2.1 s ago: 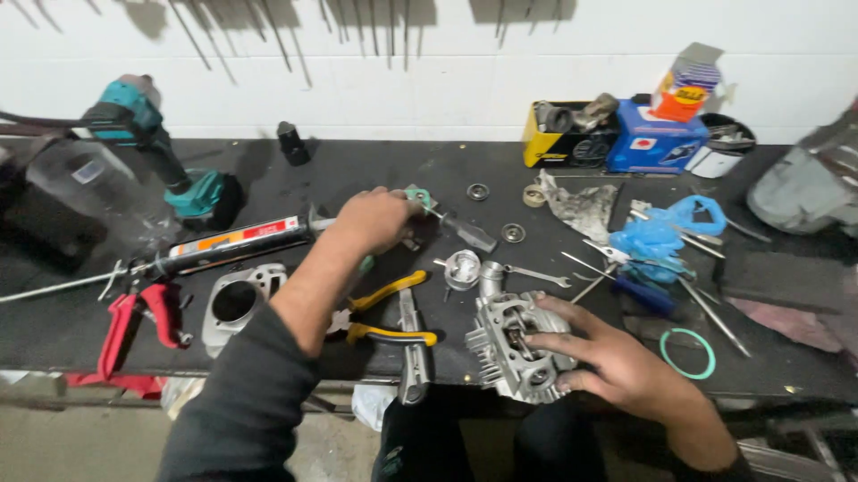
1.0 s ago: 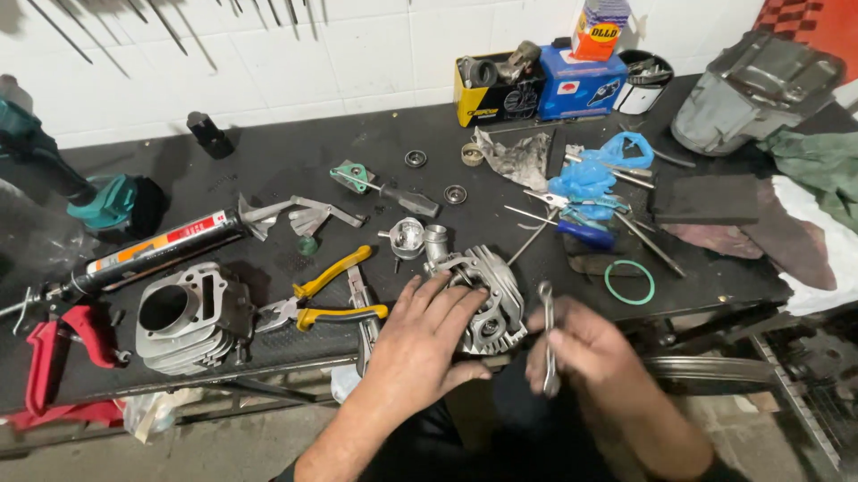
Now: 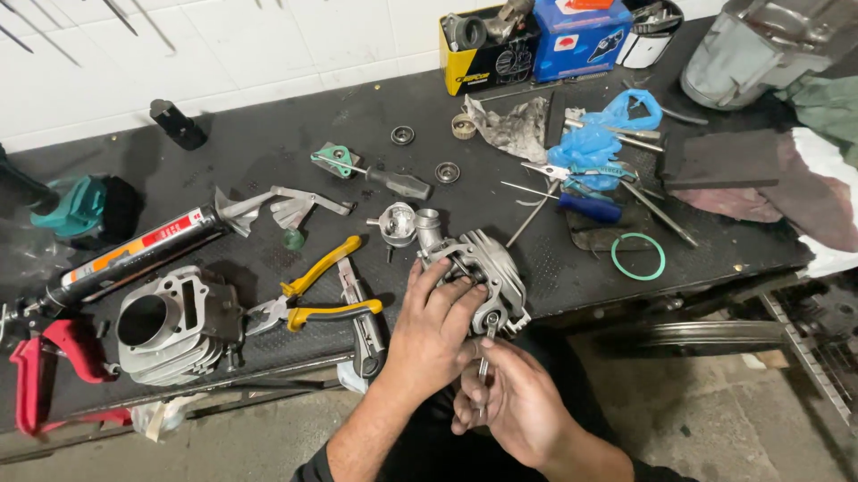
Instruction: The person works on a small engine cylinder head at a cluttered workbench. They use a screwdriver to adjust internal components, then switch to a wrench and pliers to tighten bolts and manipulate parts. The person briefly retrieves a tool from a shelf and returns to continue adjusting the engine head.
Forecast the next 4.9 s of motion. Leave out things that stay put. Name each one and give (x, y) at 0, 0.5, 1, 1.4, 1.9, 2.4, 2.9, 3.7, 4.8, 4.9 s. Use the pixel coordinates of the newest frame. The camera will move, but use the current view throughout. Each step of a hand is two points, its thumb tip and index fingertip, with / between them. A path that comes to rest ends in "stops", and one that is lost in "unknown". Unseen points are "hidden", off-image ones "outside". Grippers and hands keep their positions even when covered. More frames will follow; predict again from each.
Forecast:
silver combination wrench: (484, 364) (492, 343) (492, 342) (494, 343) (493, 360) (504, 366) (467, 381) (471, 388) (482, 367) (480, 364)
yellow-handled pliers: (306, 301) (306, 301) (306, 301) (306, 301) (306, 301) (306, 301) (306, 301) (329, 218) (624, 237) (614, 262)
finned metal cylinder head with rocker arms: (479, 283) (479, 282) (476, 282) (476, 280) (460, 282) stops
left hand: (471, 342)/(482, 289) (469, 333)/(481, 293) (473, 344)/(482, 291) (476, 347)/(482, 292) (462, 383)/(458, 360) (501, 356)/(517, 354) (480, 351)/(484, 358) (490, 353)/(491, 348) (497, 345)/(494, 349) (498, 344)/(497, 348)
right hand: (490, 342)/(462, 359) (500, 335)/(498, 379) (505, 331)/(503, 380) (505, 326)/(503, 373) (505, 354)/(475, 368) (517, 366)/(507, 388) (521, 363)/(510, 357) (338, 274)/(321, 200) (638, 214)/(659, 179) (667, 246)/(668, 220)

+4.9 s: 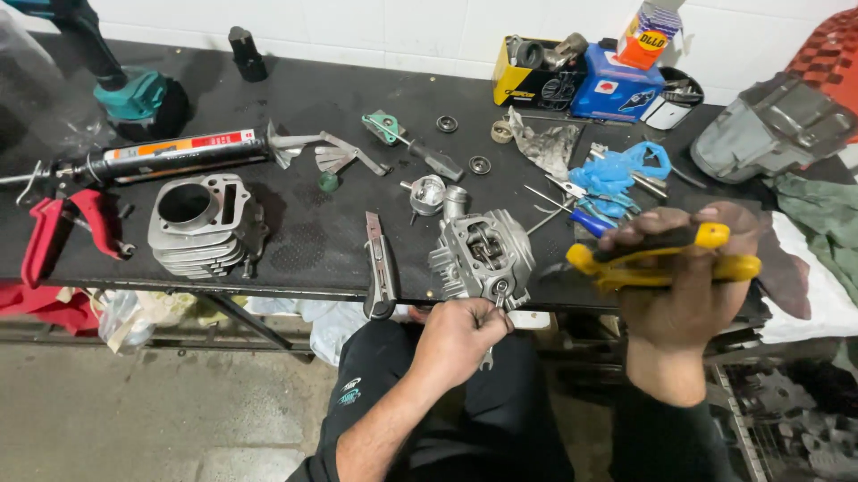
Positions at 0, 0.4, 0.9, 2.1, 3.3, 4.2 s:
yellow-handled pliers: (630, 264) (587, 283) (573, 287) (568, 298) (578, 292) (571, 279)
left hand: (504, 321)/(499, 327) (502, 320)/(494, 327) (504, 317)/(491, 329) (491, 323)/(540, 303) (509, 329)/(547, 324) (505, 299)/(495, 252)
right hand: (688, 247)/(690, 230) (628, 296)/(636, 243) (614, 305)/(621, 254) (616, 324)/(586, 297) (609, 304)/(584, 282) (603, 283)/(584, 264)

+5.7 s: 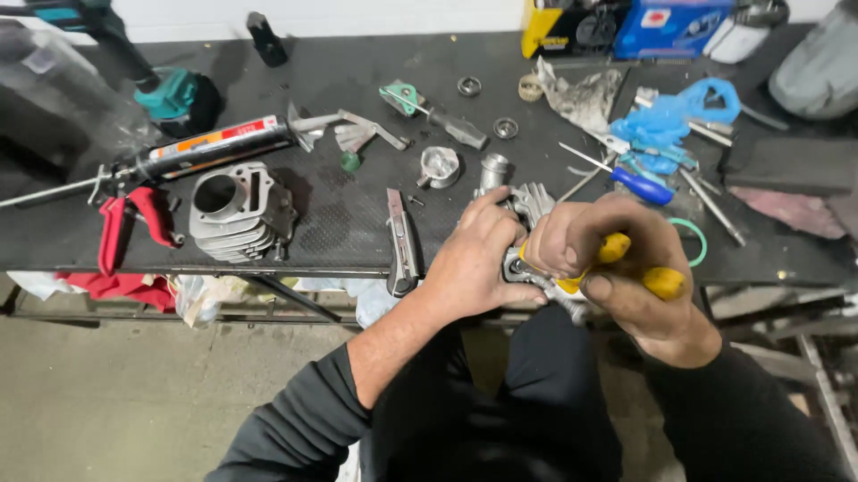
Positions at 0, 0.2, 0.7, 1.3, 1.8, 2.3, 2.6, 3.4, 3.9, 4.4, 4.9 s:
silver combination wrench: (547, 289) (549, 299) (547, 298) (537, 304) (524, 301) (514, 303) (514, 300) (501, 287) (492, 285) (497, 275) (519, 277)
yellow-handled pliers: (583, 270) (575, 274) (576, 262) (578, 270) (581, 271) (651, 267) (557, 251) (558, 245) (555, 246) (563, 249) (566, 265)
left hand: (538, 303)/(520, 236) (537, 310)/(524, 233) (549, 323)/(524, 226) (550, 300)/(516, 221) (527, 315)/(520, 219) (529, 329)/(521, 224) (516, 321)/(509, 217) (501, 314)/(510, 225) (482, 305)/(519, 230) (499, 287)/(487, 267) (517, 280)/(505, 265)
right hand: (588, 290)/(583, 263) (586, 293)/(576, 266) (592, 277)/(586, 246) (588, 279)/(593, 248) (596, 276)/(600, 250) (678, 280)/(681, 223) (543, 261)/(537, 219) (541, 257)/(530, 227) (540, 262)/(528, 231) (545, 258)/(529, 222) (540, 266)/(528, 229)

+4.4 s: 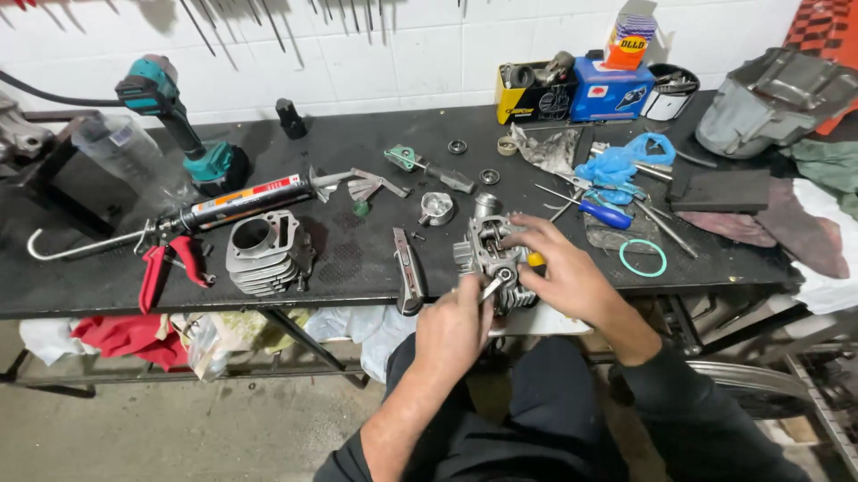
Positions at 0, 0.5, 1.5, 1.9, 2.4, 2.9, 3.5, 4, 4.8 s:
silver combination wrench: (487, 291) (504, 290) (503, 289) (371, 274) (376, 268) (373, 271) (382, 266) stops
yellow-handled pliers: (538, 261) (543, 271) (547, 268) (639, 220) (544, 202) hidden hidden (547, 213) (547, 213)
metal feeler gauge set: (371, 185) (371, 185) (371, 185) (371, 185) (371, 185) (371, 185) (348, 182) (413, 290) (483, 336)
left hand: (489, 300)/(477, 284) (503, 291)/(491, 278) (506, 294)/(492, 278) (376, 277)/(363, 269) (376, 275)/(364, 251) (375, 280)/(360, 261) (344, 297)/(332, 283) (407, 286)/(413, 285) (462, 324)/(462, 332)
right hand: (523, 270)/(507, 242) (521, 278)/(506, 247) (520, 279)/(507, 243) (613, 177)/(609, 163) (507, 189)/(522, 159) (423, 182)/(428, 174) (353, 177)/(364, 176) (423, 283)/(425, 274) (524, 324)/(519, 320)

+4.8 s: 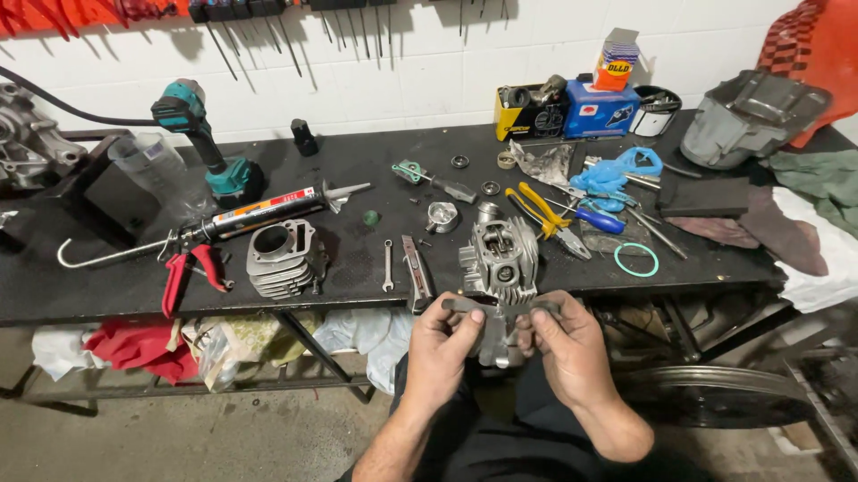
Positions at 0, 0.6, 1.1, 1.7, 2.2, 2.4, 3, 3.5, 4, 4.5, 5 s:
finned metal cylinder head with rocker arms: (500, 257) (500, 257) (500, 257) (516, 251) (517, 250) (517, 249) (516, 250) (515, 249) (518, 250) (517, 252) (514, 258)
metal feeler gauge set: (499, 325) (529, 380) (530, 300) (533, 291) (538, 288) (538, 287) (535, 284) (534, 288) (533, 289) (537, 292) (552, 347)
left hand: (480, 312)/(479, 320) (521, 389)/(524, 366) (512, 305)/(492, 262) (521, 306)/(509, 246) (521, 305)/(515, 252) (522, 305)/(513, 252) (521, 304)/(513, 252) (521, 300)/(511, 251) (521, 305)/(512, 252) (521, 305)/(510, 251) (509, 339)/(517, 337)
right hand: (537, 315)/(532, 312) (532, 386)/(530, 387) (545, 307)/(546, 295) (528, 292)/(539, 285) (526, 290)/(543, 288) (524, 286)/(543, 288) (524, 283)/(543, 284) (524, 286)/(542, 288) (523, 287)/(539, 286) (526, 295)/(539, 291) (553, 358)/(565, 335)

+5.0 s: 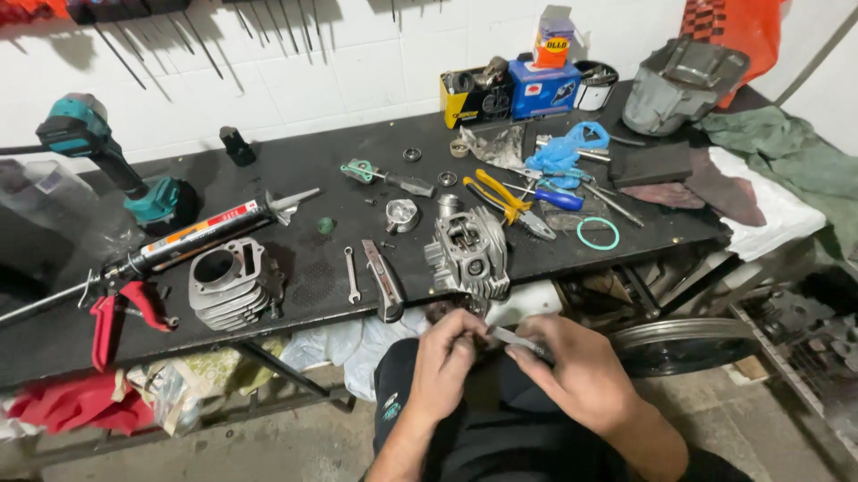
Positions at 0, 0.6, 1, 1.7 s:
metal feeler gauge set: (517, 343) (527, 375) (529, 378) (530, 390)
left hand: (475, 342)/(483, 337) (485, 337)/(476, 350) (477, 336)/(468, 353) (484, 336)/(476, 362)
right hand: (520, 354)/(529, 328) (528, 394)/(533, 356) (529, 400)/(535, 366) (534, 374)/(520, 383)

